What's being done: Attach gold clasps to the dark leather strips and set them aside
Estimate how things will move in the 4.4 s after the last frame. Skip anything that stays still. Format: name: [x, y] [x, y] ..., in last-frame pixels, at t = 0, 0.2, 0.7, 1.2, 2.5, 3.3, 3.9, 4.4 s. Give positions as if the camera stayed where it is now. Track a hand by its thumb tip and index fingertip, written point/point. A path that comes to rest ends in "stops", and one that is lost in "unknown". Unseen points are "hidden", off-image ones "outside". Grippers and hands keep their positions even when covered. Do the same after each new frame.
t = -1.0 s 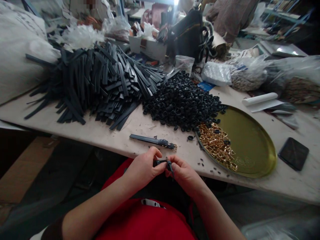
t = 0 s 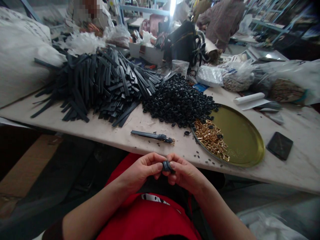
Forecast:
dark leather strip: [166, 166] [166, 168] [165, 165] [165, 168] [148, 129] stops
dark leather strip: hidden hidden hidden hidden hidden [154, 173] [167, 147] [166, 142]
small black loop: [186, 133] [186, 133] [186, 133] [186, 133] [186, 133] [186, 134] [176, 139] [170, 140]
left hand: [165, 165]/[166, 165] [166, 169]/[166, 167] [167, 166]/[167, 164] [162, 170]/[169, 168] [134, 118]/[133, 118] [158, 172]/[166, 158] [164, 152]/[165, 157] [164, 144]/[165, 151]
right hand: [170, 164]/[169, 163] [170, 167]/[170, 165] [170, 164]/[171, 164] [167, 170]/[167, 170] [160, 146]/[161, 141] [186, 135]/[184, 132] [180, 137]/[179, 139] [174, 137]/[172, 136]

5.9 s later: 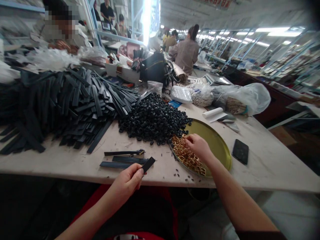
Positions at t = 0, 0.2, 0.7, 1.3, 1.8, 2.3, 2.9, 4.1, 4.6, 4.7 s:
dark leather strip: [147, 165] [151, 153] [144, 156] [139, 170] [142, 183] [143, 178] [148, 183] [148, 173] [145, 170] [145, 172]
gold clasp: [186, 139] [173, 148] [150, 158] [144, 177] [138, 185] [140, 179] [143, 187] hidden hidden hidden
left hand: [145, 170]/[142, 178] [151, 158]/[150, 165] [149, 161]/[148, 164] [143, 178]/[145, 178] [138, 193]/[140, 199] [142, 183]/[140, 190] [146, 188]/[144, 195] [147, 175]/[149, 175] [144, 171]/[141, 178] [144, 174]/[142, 181]
right hand: [185, 141]/[185, 144] [173, 146]/[174, 149] [151, 159]/[151, 162] [143, 182]/[145, 174] [139, 186]/[142, 184] [146, 177]/[145, 182] [152, 180]/[151, 186] [161, 151]/[159, 151] [162, 156]/[160, 152] [163, 157]/[160, 155]

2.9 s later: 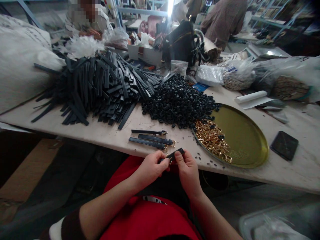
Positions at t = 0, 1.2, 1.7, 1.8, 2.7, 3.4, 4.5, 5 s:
dark leather strip: [172, 156] [172, 148] [169, 145] [169, 147] [167, 154] [162, 153] [163, 177] [162, 167]
gold clasp: [167, 159] hidden hidden hidden [167, 150] [164, 150] [176, 173] [175, 164]
small black loop: hidden hidden [183, 135] [183, 137] [170, 153] [168, 155] hidden hidden
left hand: [170, 160]/[168, 165] [171, 150]/[172, 151] [168, 146]/[165, 152] [169, 148]/[166, 154] [168, 154]/[165, 160] [165, 153]/[161, 152] [165, 177]/[168, 171] [164, 171]/[160, 177]
right hand: [176, 154]/[174, 159] [184, 132]/[182, 132] [184, 137]/[182, 134] [185, 139]/[181, 136] [171, 152]/[171, 149] [169, 151]/[167, 151] [168, 172]/[167, 173] [168, 162]/[167, 164]

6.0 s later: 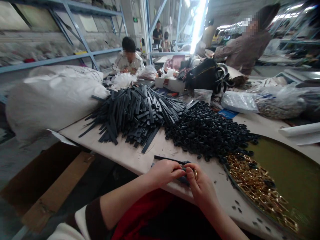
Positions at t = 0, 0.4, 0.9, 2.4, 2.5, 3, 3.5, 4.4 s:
dark leather strip: [182, 171] [172, 159] stops
dark leather strip: [150, 140] [151, 136] [178, 190] [173, 163] [174, 164] [163, 173] [164, 214] [205, 193]
gold clasp: [195, 173] [192, 165] [190, 163] stops
left hand: [184, 170]/[181, 176] [145, 147]/[144, 149] [159, 200]/[159, 202] [162, 151]/[156, 146] [168, 157]/[161, 150] [196, 190]/[189, 187] [204, 203]/[203, 197] [206, 197]/[202, 203]
right hand: [187, 169]/[184, 168] [188, 166]/[189, 162] [210, 194]/[203, 193] [204, 193]/[204, 187] [202, 195]/[202, 188] [214, 204]/[212, 195] [210, 201]/[207, 193] [247, 165]/[245, 167]

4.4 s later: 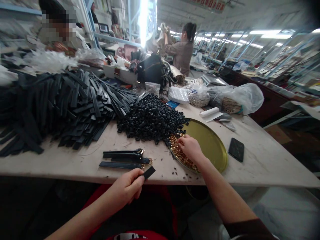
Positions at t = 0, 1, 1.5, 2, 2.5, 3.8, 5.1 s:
dark leather strip: [147, 173] [141, 173] [132, 182] [136, 176] [138, 171] [136, 152] [128, 184]
gold clasp: [178, 141] [150, 180] [144, 179] [141, 169] [135, 173] hidden [133, 181]
small black loop: hidden hidden hidden hidden hidden [143, 150] [133, 188]
left hand: [146, 177]/[144, 183] [149, 179]/[144, 185] [130, 189]/[132, 196] [135, 181]/[135, 188] [136, 175]/[135, 183] [132, 155]/[134, 157] [131, 185]/[129, 180]
right hand: [180, 142]/[179, 144] [151, 188]/[152, 192] [145, 181]/[149, 173] [143, 168]/[145, 170] [141, 169]/[138, 173] [144, 147]/[144, 151] [132, 186]/[135, 185]

